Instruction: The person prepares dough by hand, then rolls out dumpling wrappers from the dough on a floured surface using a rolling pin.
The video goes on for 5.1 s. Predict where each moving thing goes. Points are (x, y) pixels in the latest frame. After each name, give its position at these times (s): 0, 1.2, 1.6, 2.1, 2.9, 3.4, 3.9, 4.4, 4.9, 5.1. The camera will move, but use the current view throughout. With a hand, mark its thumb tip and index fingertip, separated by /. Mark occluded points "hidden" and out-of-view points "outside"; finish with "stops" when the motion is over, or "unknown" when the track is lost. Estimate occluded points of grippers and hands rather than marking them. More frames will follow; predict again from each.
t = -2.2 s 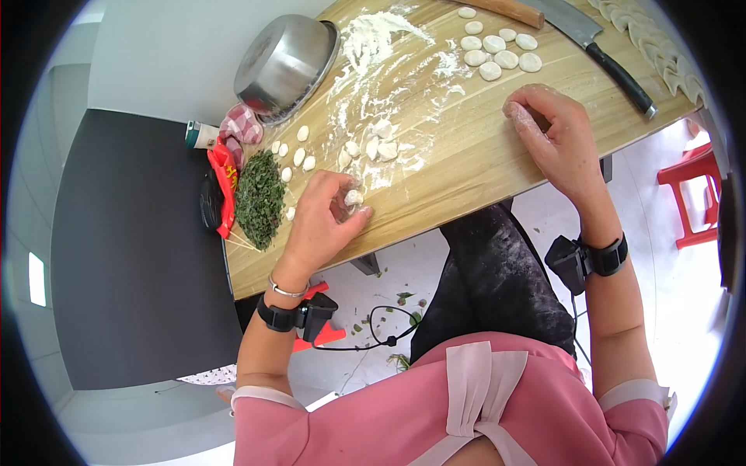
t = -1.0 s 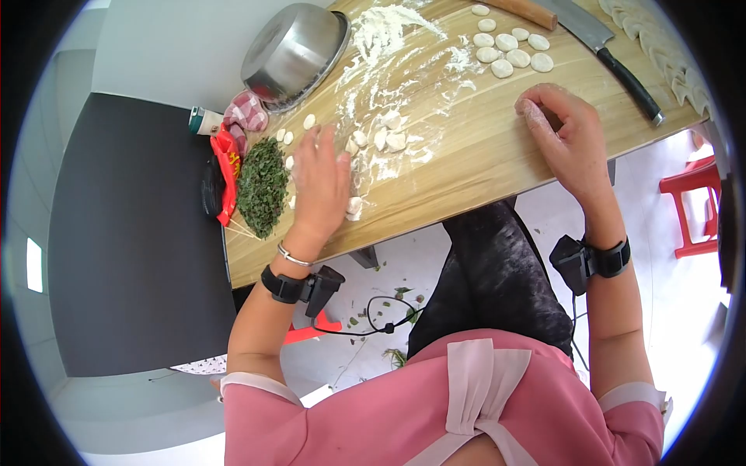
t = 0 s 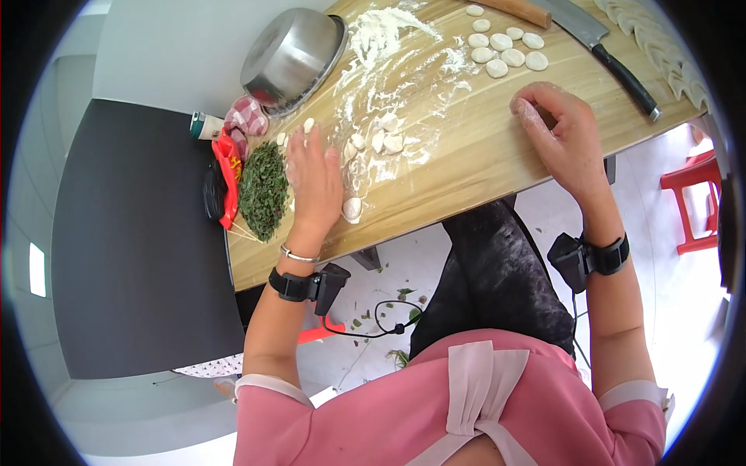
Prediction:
small white dough piece: (352, 209) (318, 127) stops
small white dough piece: (350, 151) (350, 151) (347, 168) (348, 175) (348, 196) stops
small white dough piece: (358, 141) (358, 141) (358, 141) (358, 141) (358, 141) (358, 141) (358, 141) (358, 141) (353, 143) (349, 169)
left hand: (338, 153)/(321, 127) (345, 158)/(338, 137) (348, 176)/(342, 166) (357, 183)/(343, 173) (339, 160)/(319, 138) (334, 148)/(310, 123) (333, 144)/(309, 121) (323, 177)/(332, 189) (356, 147)/(354, 134) (350, 176)/(354, 173)

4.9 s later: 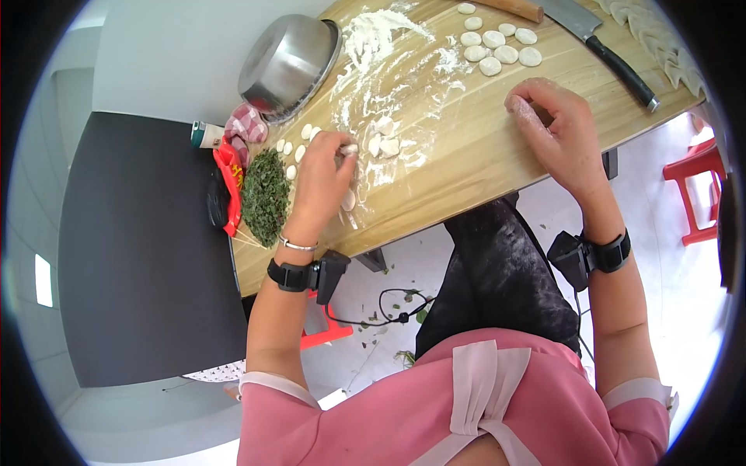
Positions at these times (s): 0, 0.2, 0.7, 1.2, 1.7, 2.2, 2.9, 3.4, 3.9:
small white dough piece: (347, 199) (347, 199) (343, 154) (321, 123) stops
small white dough piece: (349, 149) (344, 176) (343, 177) (339, 199) (339, 204) (345, 208) (342, 206) (327, 136) (327, 136)
left hand: (353, 152)/(350, 139) (347, 181)/(351, 179) (345, 177)/(347, 176) (330, 194)/(329, 186) (339, 213)/(332, 200) (337, 176)/(324, 150) (332, 162)/(317, 136) (292, 159)/(289, 151) (314, 185)/(312, 165)

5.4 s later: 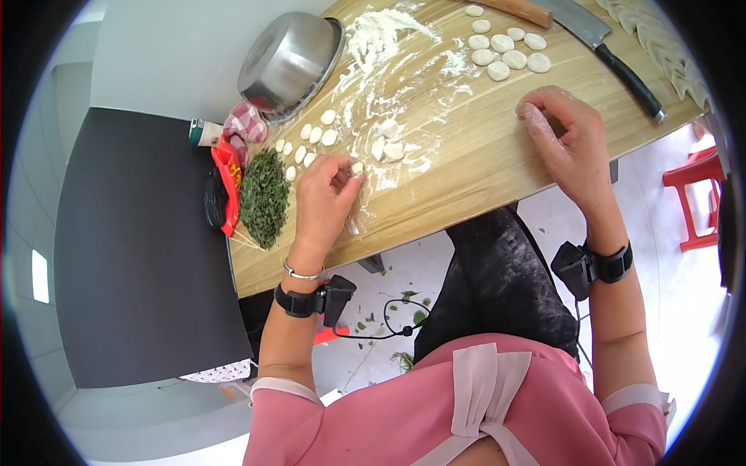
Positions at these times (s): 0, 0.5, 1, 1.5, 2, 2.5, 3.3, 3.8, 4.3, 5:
small white dough piece: (357, 168) (359, 174) (358, 174) (357, 174) (356, 175) (320, 143) stops
small white dough piece: (394, 150) (394, 150) (394, 150) (394, 150) (394, 150) (394, 150) (394, 150) (394, 147) (399, 169) (409, 167)
left hand: (359, 180)/(351, 164) (364, 180)/(357, 165) (352, 153)/(346, 130) (352, 129)/(342, 110) (343, 119)/(327, 99) (290, 165)/(288, 148) (285, 215)/(287, 205) (293, 215)/(288, 207) stops

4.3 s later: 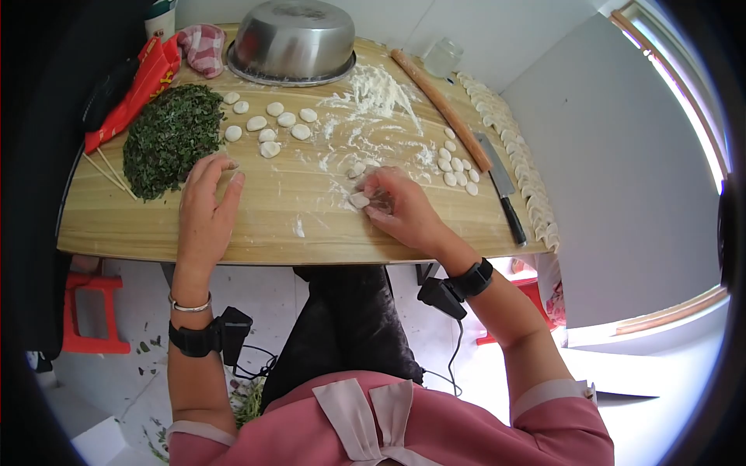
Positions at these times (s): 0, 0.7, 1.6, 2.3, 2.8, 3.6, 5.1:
small white dough piece: (359, 200) (368, 204) (391, 207) (407, 214) (409, 208) (412, 199) (430, 134)
right hand: (369, 208)/(368, 192) (375, 216)/(362, 193) (400, 214)/(397, 200) (396, 170)/(401, 141) (386, 176)/(396, 149) (410, 216)/(414, 195) (384, 175)/(386, 148)

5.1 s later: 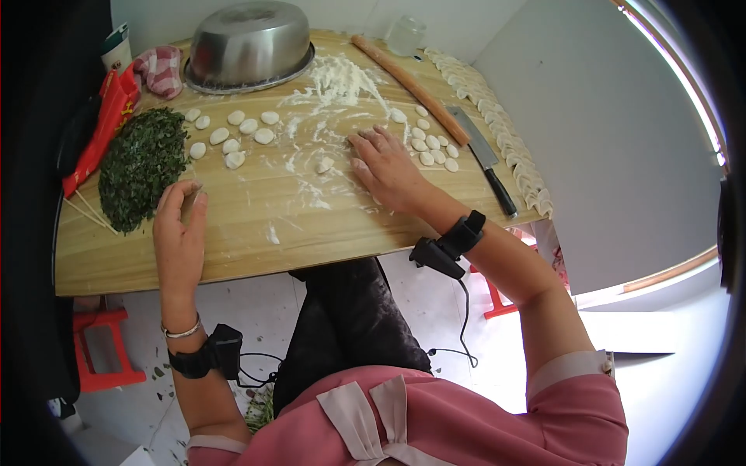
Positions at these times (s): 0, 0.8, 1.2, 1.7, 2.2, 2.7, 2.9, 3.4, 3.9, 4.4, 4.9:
small white dough piece: hidden (379, 201) (376, 208) (373, 219) (388, 134) stops
small white dough piece: (325, 165) (325, 165) (325, 165) (325, 165) (324, 164) (360, 179) (366, 186) (361, 190) (359, 194) stops
right hand: (354, 165)/(353, 138) (358, 168)/(352, 141) (351, 176)/(351, 146) (375, 217)/(363, 219) (335, 166)/(325, 154) (367, 189)/(371, 172) (372, 198)/(373, 176) (369, 199)/(357, 183) (360, 205)/(355, 185) (365, 205)/(364, 189) (322, 171)/(322, 140)

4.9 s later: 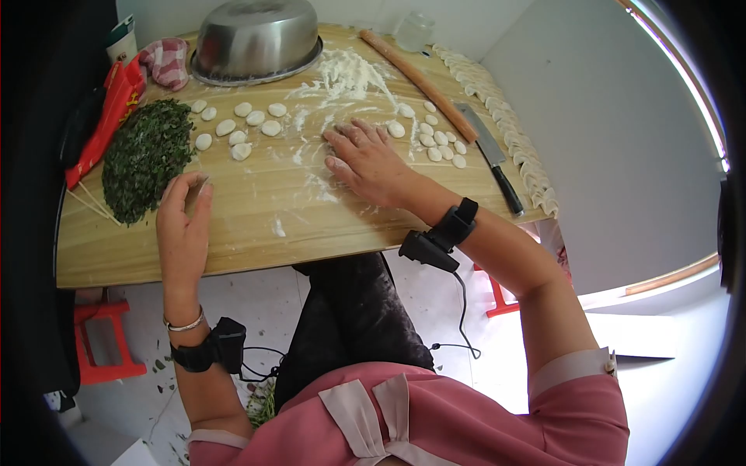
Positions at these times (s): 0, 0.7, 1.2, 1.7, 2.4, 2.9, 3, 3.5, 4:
small white dough piece: (372, 191) (373, 194) (373, 196) (374, 199) hidden hidden hidden (393, 148) (393, 148)
right hand: (330, 164)/(330, 133) (352, 165)/(339, 134) (339, 168)/(339, 135) (343, 158)/(338, 130) (335, 193)/(325, 152) (347, 158)/(337, 122) (367, 136)/(374, 109) (469, 174)/(472, 179) (476, 178)/(478, 185)

